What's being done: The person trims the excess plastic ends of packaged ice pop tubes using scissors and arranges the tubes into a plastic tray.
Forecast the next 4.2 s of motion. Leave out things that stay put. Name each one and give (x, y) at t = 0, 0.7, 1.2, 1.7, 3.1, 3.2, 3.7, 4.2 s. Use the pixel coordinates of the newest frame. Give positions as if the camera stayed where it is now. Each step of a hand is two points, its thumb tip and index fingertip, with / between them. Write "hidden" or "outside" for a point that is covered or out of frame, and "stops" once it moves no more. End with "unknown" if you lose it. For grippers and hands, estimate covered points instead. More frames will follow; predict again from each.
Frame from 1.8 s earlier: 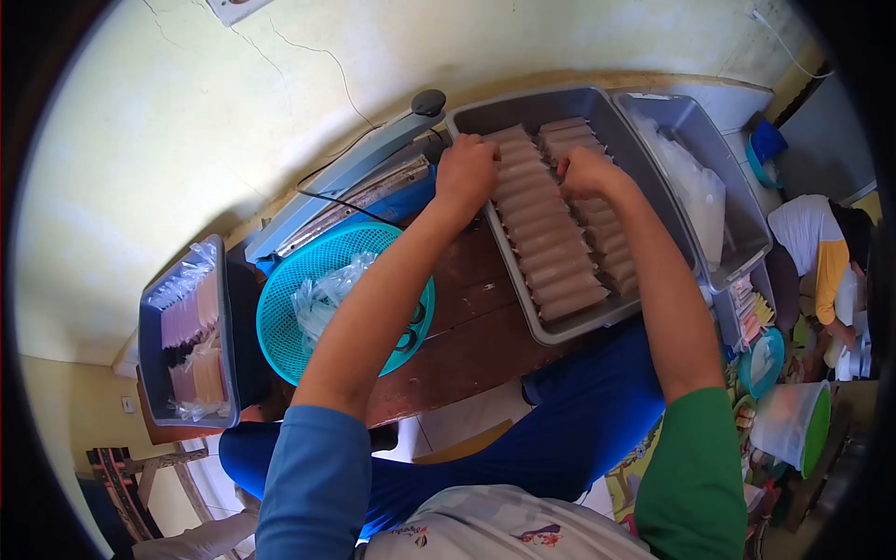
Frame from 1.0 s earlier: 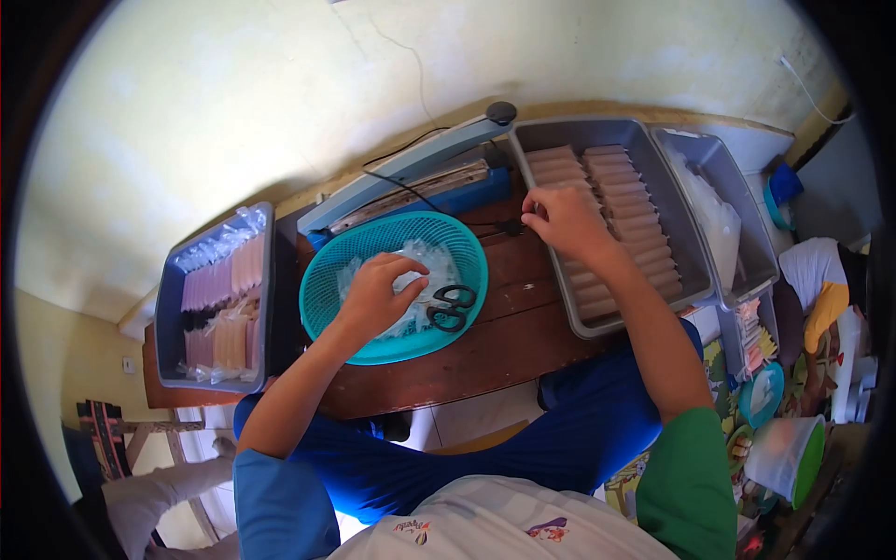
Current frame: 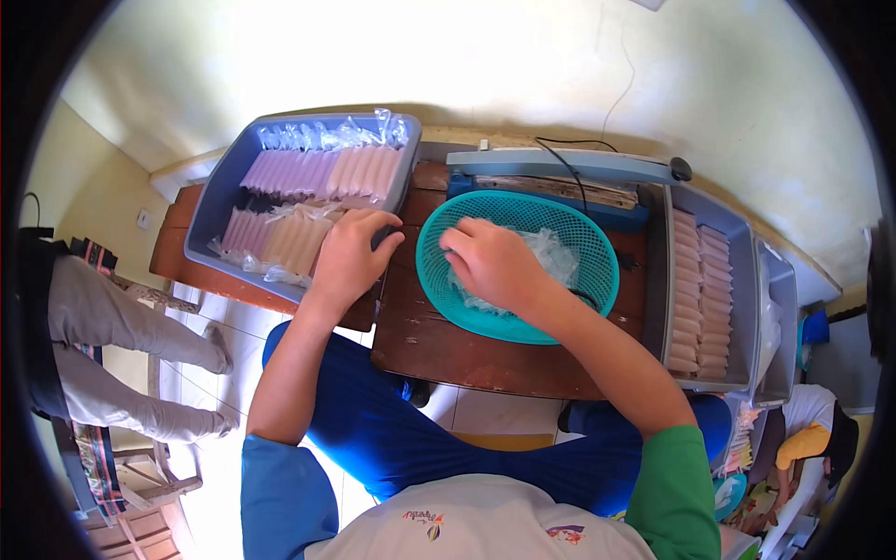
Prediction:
pinkish-brown ice pop tube: (384, 172) (384, 172) (384, 172) (384, 172) (375, 157) (374, 159) (390, 181) (477, 256)
left hand: (402, 238)/(398, 228) (384, 243)/(381, 217) (383, 243)/(381, 218) (393, 240)/(390, 215) (360, 182)/(367, 181) (360, 172)/(368, 173) (382, 155)/(388, 153) (483, 242)/(477, 216)
right hand: (453, 256)/(451, 247) (396, 206)/(388, 202) (395, 198)/(394, 198) (407, 199)/(396, 199) (383, 182)/(382, 183) (385, 179)/(380, 176) (396, 204)/(377, 187) (517, 280)/(514, 251)

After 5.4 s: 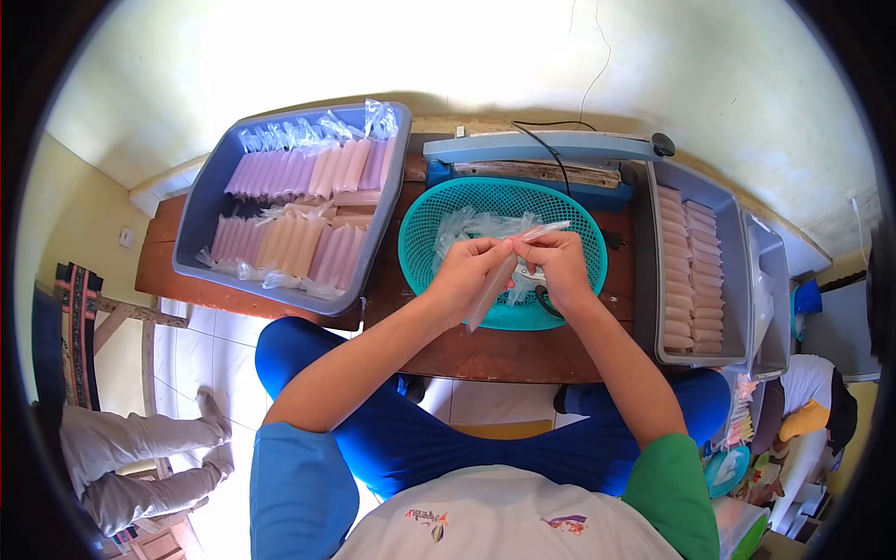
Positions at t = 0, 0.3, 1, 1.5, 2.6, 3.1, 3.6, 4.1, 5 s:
black-handled scissors: (539, 283) (539, 283) (539, 283) (539, 283) (539, 283) (539, 283) (538, 280) (552, 267) (558, 282)
pinkish-brown ice pop tube: (491, 287) (497, 293) (491, 300) (487, 310) (488, 312) (479, 292) (475, 287) (479, 272) (475, 241)
left hand: (509, 241)/(517, 256) (516, 249)/(520, 256) (513, 257)/(518, 272) (516, 273)/(513, 294) (514, 274)/(517, 293) (497, 247)/(511, 260) (484, 238)/(505, 256) (497, 239)/(508, 237) (496, 240)/(495, 230)
right hand: (514, 242)/(510, 242) (519, 244)/(514, 243) (513, 244)/(508, 242) (509, 237)/(506, 239) (520, 218)/(517, 230) (536, 248)/(539, 244) (553, 288)/(547, 278) (564, 290)/(559, 260) (566, 296)/(552, 297)

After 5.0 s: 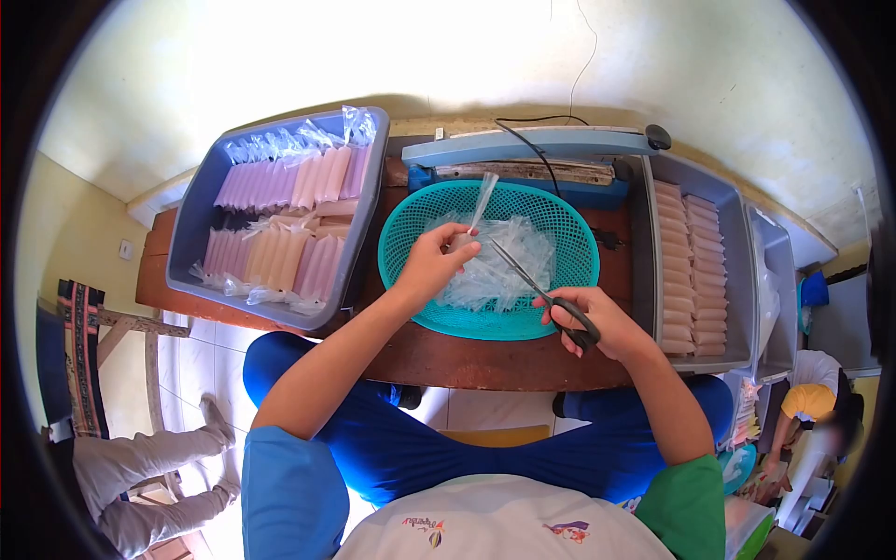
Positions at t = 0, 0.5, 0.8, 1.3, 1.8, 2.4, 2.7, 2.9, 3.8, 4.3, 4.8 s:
pinkish-brown ice pop tube: (455, 249) (446, 242) (450, 246) (450, 247) (446, 248) (457, 251) (468, 257) stops
left hand: (478, 247)/(477, 236) (467, 247)/(462, 238) (468, 255)/(468, 242) (476, 246)/(474, 244) (467, 249)/(468, 229) (480, 246)/(471, 234) (489, 261)/(484, 245) (490, 264)/(489, 245) stops
right hand: (549, 308)/(537, 307) (543, 314)/(534, 311) (543, 310)/(535, 307) (545, 315)/(533, 310) (547, 303)/(536, 301) (533, 323)/(529, 303) stops

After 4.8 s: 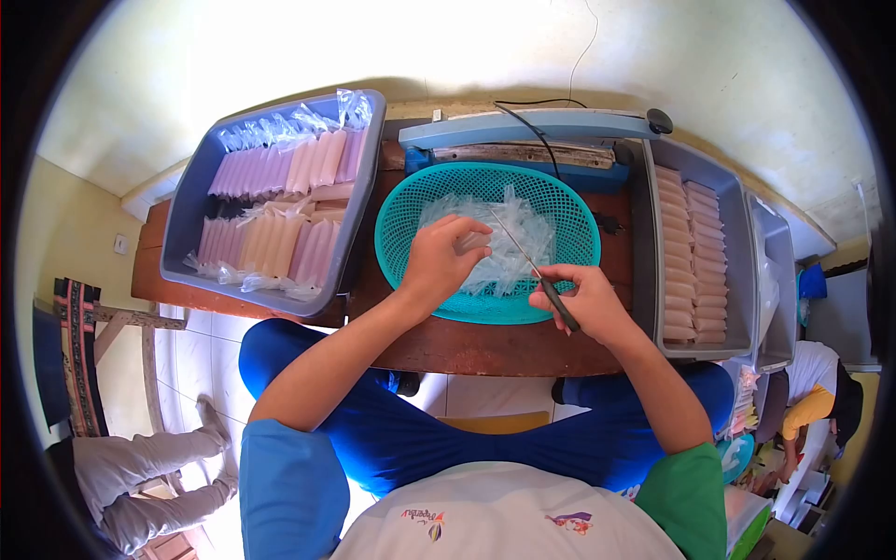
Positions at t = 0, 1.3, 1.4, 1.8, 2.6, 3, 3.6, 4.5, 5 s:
black-handled scissors: (535, 269) (513, 255) stops
pinkish-brown ice pop tube: (466, 245) (508, 262) (518, 268) (622, 262) (738, 266) (740, 284) (733, 305) (722, 329) (721, 332)
left hand: (486, 252)/(486, 233) (499, 234)/(500, 219) (508, 236)/(510, 221) (599, 253)/(594, 236) (714, 257)/(721, 245) (734, 272)/(731, 260) (721, 319)/(728, 296) (709, 330)/(717, 320) (706, 333)/(715, 330)
right hand: (531, 301)/(533, 281) (527, 297)/(519, 262) (538, 302)/(529, 267) (648, 273)/(637, 251) (765, 253)/(750, 256) (738, 283)/(740, 264) (740, 300)/(742, 287) (741, 319)/(734, 318) (731, 313)/(736, 329)

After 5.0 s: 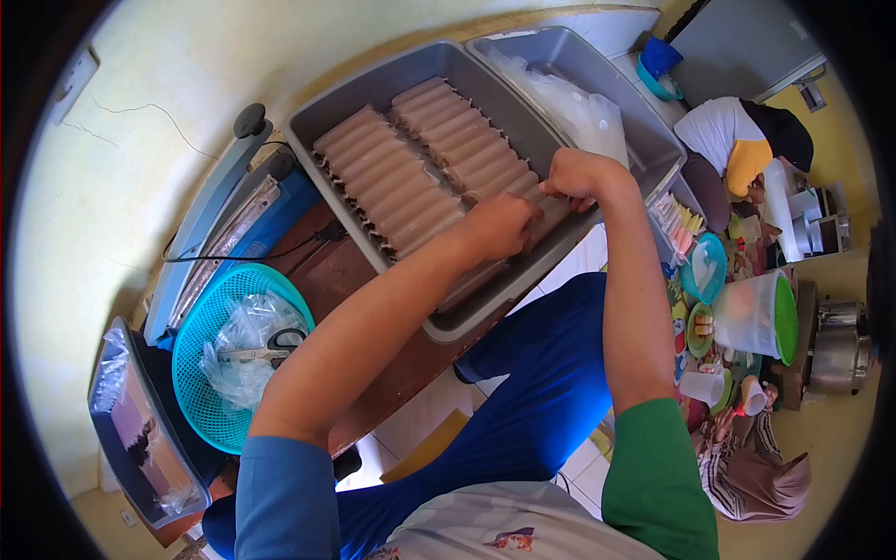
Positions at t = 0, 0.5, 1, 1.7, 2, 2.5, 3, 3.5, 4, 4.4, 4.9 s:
pinkish-brown ice pop tube: (142, 381) (142, 381) (142, 381) (142, 381) (142, 381) (142, 381) (142, 381) (142, 381) (139, 382) (138, 380) (131, 403)
left hand: (526, 238)/(538, 222) (527, 242)/(541, 223) (531, 223)/(531, 217) (359, 257)/(359, 245) (285, 363)/(284, 349) (233, 443)/(230, 432) (170, 479)/(168, 470) (141, 432)/(141, 427) (149, 404)/(133, 391) (154, 408)/(136, 386) (114, 411)/(132, 400)
right hand: (543, 187)/(565, 199) (537, 186)/(565, 201) (533, 182)/(560, 196) (449, 209)/(476, 204) (348, 303)/(366, 292) (278, 394)/(285, 382) (190, 452)/(192, 441) (149, 414)/(150, 411) (146, 391)/(141, 395) (146, 394)/(152, 392) (129, 410)/(122, 416)

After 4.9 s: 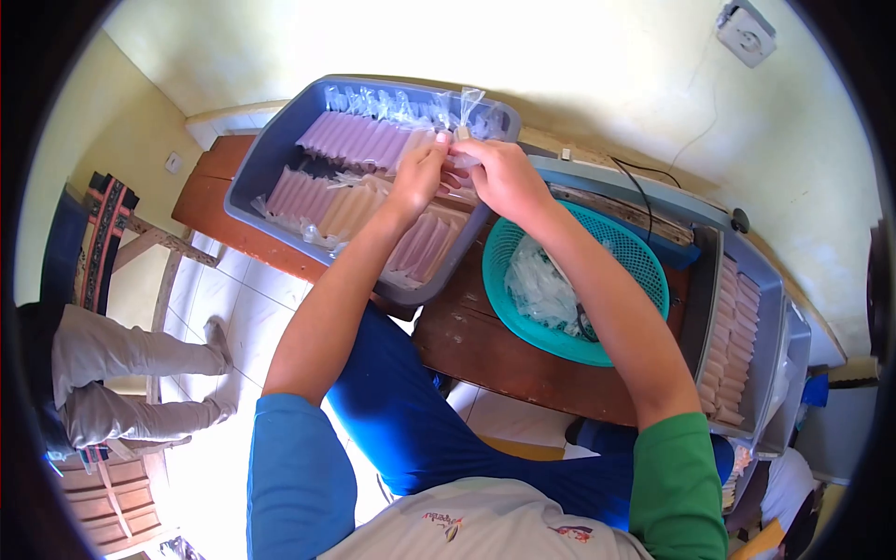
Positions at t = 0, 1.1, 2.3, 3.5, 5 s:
black-handled scissors: (582, 316) (586, 312) (630, 320) stops
pinkish-brown ice pop tube: (459, 157) (574, 303) (561, 254) (571, 274) (571, 277)
left hand: (444, 135)/(460, 157) (600, 270)/(596, 274) (589, 250)/(586, 241) (598, 280)/(596, 268) (598, 283)/(598, 274)
right hand: (473, 163)/(454, 152) (595, 310)/(594, 302) (629, 352)/(628, 325) (625, 344)/(616, 328) (625, 339)/(614, 331)

